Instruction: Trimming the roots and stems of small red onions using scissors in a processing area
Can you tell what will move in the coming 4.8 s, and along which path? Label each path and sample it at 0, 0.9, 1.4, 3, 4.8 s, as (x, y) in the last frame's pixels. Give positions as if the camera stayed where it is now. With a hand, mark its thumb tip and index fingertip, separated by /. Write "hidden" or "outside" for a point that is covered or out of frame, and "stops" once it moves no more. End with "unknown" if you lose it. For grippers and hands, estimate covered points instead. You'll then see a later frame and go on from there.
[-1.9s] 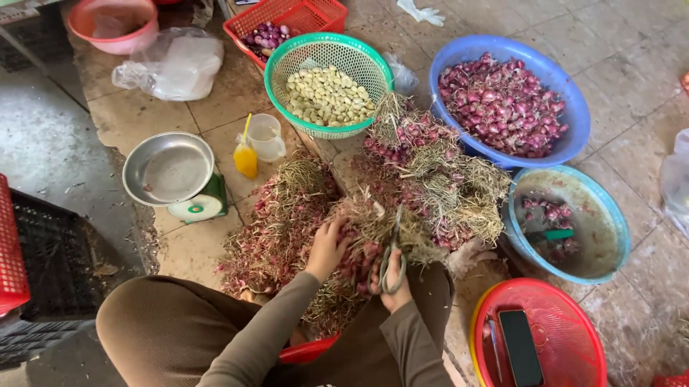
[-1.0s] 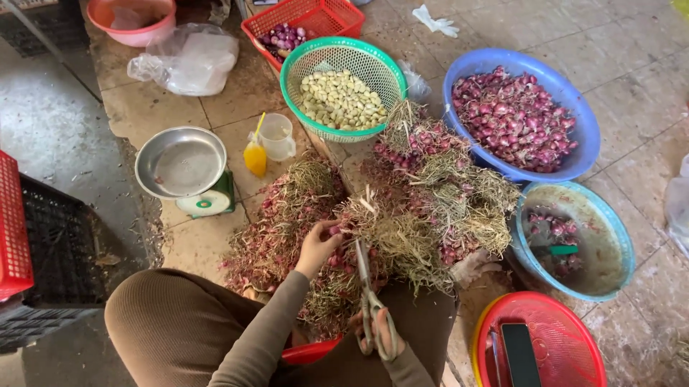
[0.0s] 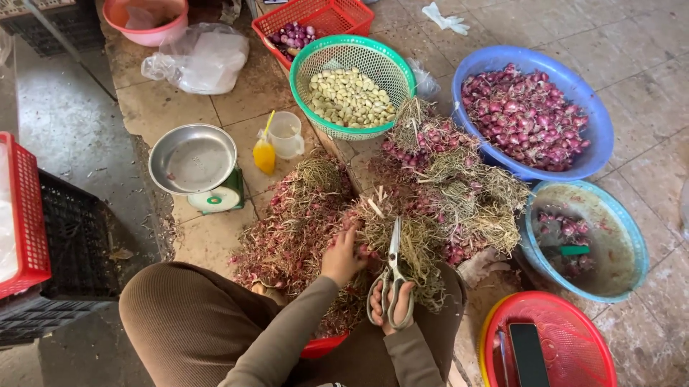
large metal scissors: (392, 271) (400, 280) (388, 292) (382, 272) hidden
bunch of small red onions with dry stems: (393, 247) (394, 253) (385, 258) (380, 243) (404, 234)
left hand: (369, 263)/(355, 227) (370, 260)/(369, 232) (330, 253)/(324, 240) (342, 236)/(340, 230) (385, 242)/(381, 237)
right hand: (414, 283)/(377, 288) (420, 284)/(381, 289) (408, 310)/(368, 313) (407, 272)/(371, 283) unknown

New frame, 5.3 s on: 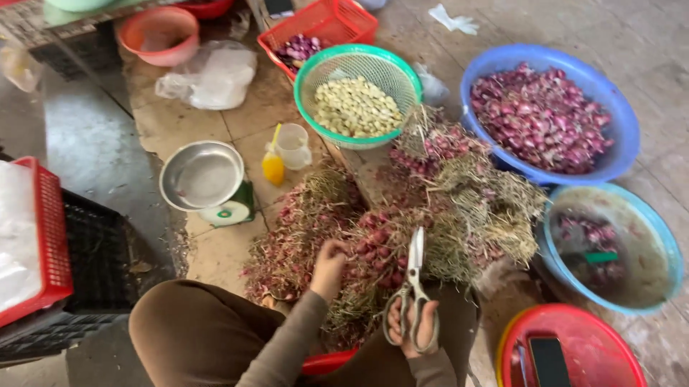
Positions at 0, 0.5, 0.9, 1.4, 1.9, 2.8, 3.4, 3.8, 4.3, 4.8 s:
large metal scissors: (412, 287) (396, 297) (369, 304) (344, 310) (397, 296) (387, 292) (368, 295) (389, 290) (373, 307) (390, 295)
left hand: (349, 260)/(347, 251) (364, 237)/(364, 225) (291, 247)/(292, 236) (311, 277)/(310, 272) (353, 240)/(355, 234) (349, 235)/(349, 236) (354, 261)/(354, 251) (356, 243)/(357, 243) (365, 260)/(363, 254) (428, 179)/(425, 170)
right hand: (435, 302)/(394, 306) (412, 304)/(377, 314) (382, 317)/(358, 325) (358, 323)/(336, 336) (397, 304)/(373, 309) (397, 300)/(369, 312) (373, 297)/(356, 317) (397, 302)/(369, 308) (383, 309)/(355, 323) (404, 305)/(368, 314)

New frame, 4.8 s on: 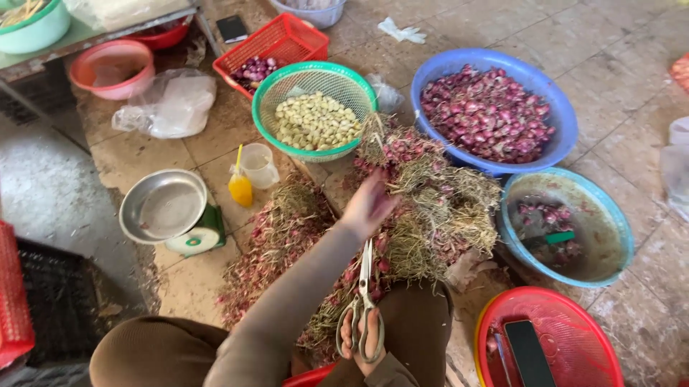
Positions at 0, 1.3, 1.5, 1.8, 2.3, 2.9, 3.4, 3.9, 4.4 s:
large metal scissors: (363, 299) (350, 297) (354, 297) (354, 293) (351, 296) (348, 300) (346, 298) (354, 309) (357, 299)
left hand: (377, 181)/(377, 173) (340, 252)/(336, 244) (328, 250)/(328, 246) (338, 233)/(343, 224) (343, 253)/(340, 244) (333, 257)/(330, 254) (334, 265)/(332, 256) (338, 270)/(333, 263) (317, 268)/(318, 266)
right hand: (376, 306)/(343, 321) (359, 298)/(343, 298) (362, 298)/(344, 319) (363, 299)/(338, 317) (362, 295)/(338, 318) (360, 307)/(336, 305) (357, 310)/(339, 297) (366, 314)/(337, 330) (368, 309)/(344, 324)

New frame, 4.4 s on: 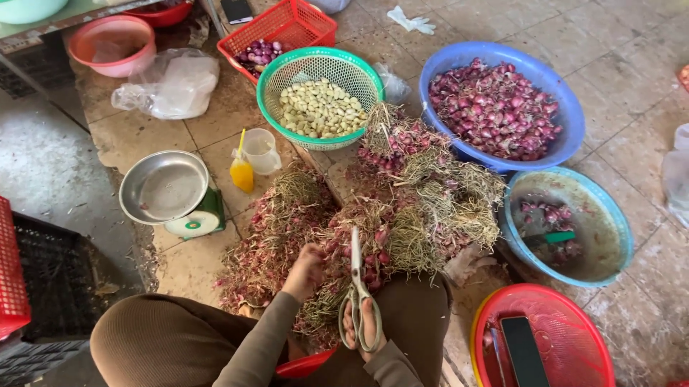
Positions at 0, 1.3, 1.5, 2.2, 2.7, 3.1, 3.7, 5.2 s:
large metal scissors: (358, 289) (372, 284) (375, 286) (356, 290) (347, 300) (343, 288) (353, 285) (366, 285)
handful of small red onions: hidden (324, 254) (338, 247) (327, 245) (311, 246) (304, 254) (320, 250) hidden
left hand: (319, 257)/(321, 254) (328, 262)/(331, 248) (348, 253)/(341, 242) (333, 248)/(332, 250) (317, 246)/(315, 245) (312, 249)/(313, 246) (332, 250)/(321, 238) (425, 123)/(421, 121)
right hand: (369, 299)/(344, 313) (376, 294)/(355, 301) (377, 296)/(357, 308) (360, 292)/(348, 312) (350, 304)/(339, 323) (343, 294)/(338, 315) (361, 291)/(341, 309) (375, 292)/(355, 297)

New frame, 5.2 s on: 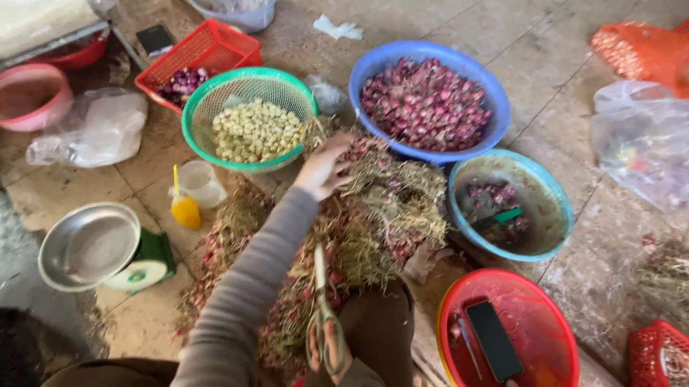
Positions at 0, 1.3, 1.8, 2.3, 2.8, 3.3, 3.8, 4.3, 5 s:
large metal scissors: (323, 309) (328, 301) (324, 316) (305, 324) (341, 340) (320, 330) (340, 324) (334, 338) (308, 344)
left hand: (345, 138)/(345, 134) (270, 263)/(273, 262) (296, 281)/(284, 263) (286, 283)/(281, 280) (320, 295)/(315, 284) (302, 283)/(300, 275) (242, 316)/(249, 318) (317, 297)/(313, 293) (278, 299)/(279, 288)
right hand: (333, 314)/(314, 323) (341, 305)/(312, 322) (334, 323)/(308, 341) (312, 318)/(303, 315) (356, 351)/(322, 363) (334, 325)/(305, 347) (356, 328)/(323, 347) (345, 342)/(320, 364) (313, 343)/(300, 368)

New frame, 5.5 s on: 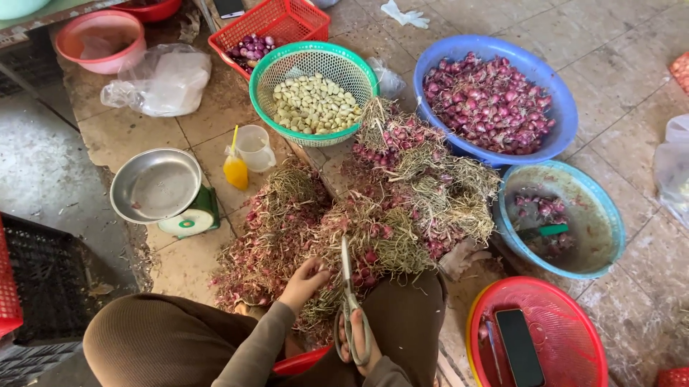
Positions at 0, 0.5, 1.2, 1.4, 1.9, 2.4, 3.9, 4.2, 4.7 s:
large metal scissors: (350, 301) (387, 301) (357, 295) (369, 293) (381, 303) (341, 311) (367, 307) (383, 305) (349, 312)
handful of small red onions: hidden hidden (335, 265) (323, 281) (352, 277) (317, 269) hidden hidden hidden
left hand: (327, 273)/(325, 271) (369, 272)/(374, 253) (337, 251)/(344, 246) (324, 256)/(328, 261) (357, 285)/(352, 276) (321, 277)/(323, 262) (346, 206)/(350, 200) (356, 277)/(350, 266) (321, 261)/(321, 256)
right hand: (359, 308)/(340, 324) (385, 307)/(364, 315) (369, 299)/(344, 313) (384, 301)/(352, 314) (389, 312)/(361, 322) (355, 312)/(329, 337) (378, 324)/(348, 330) (393, 320)/(361, 323) (365, 311)/(332, 333)

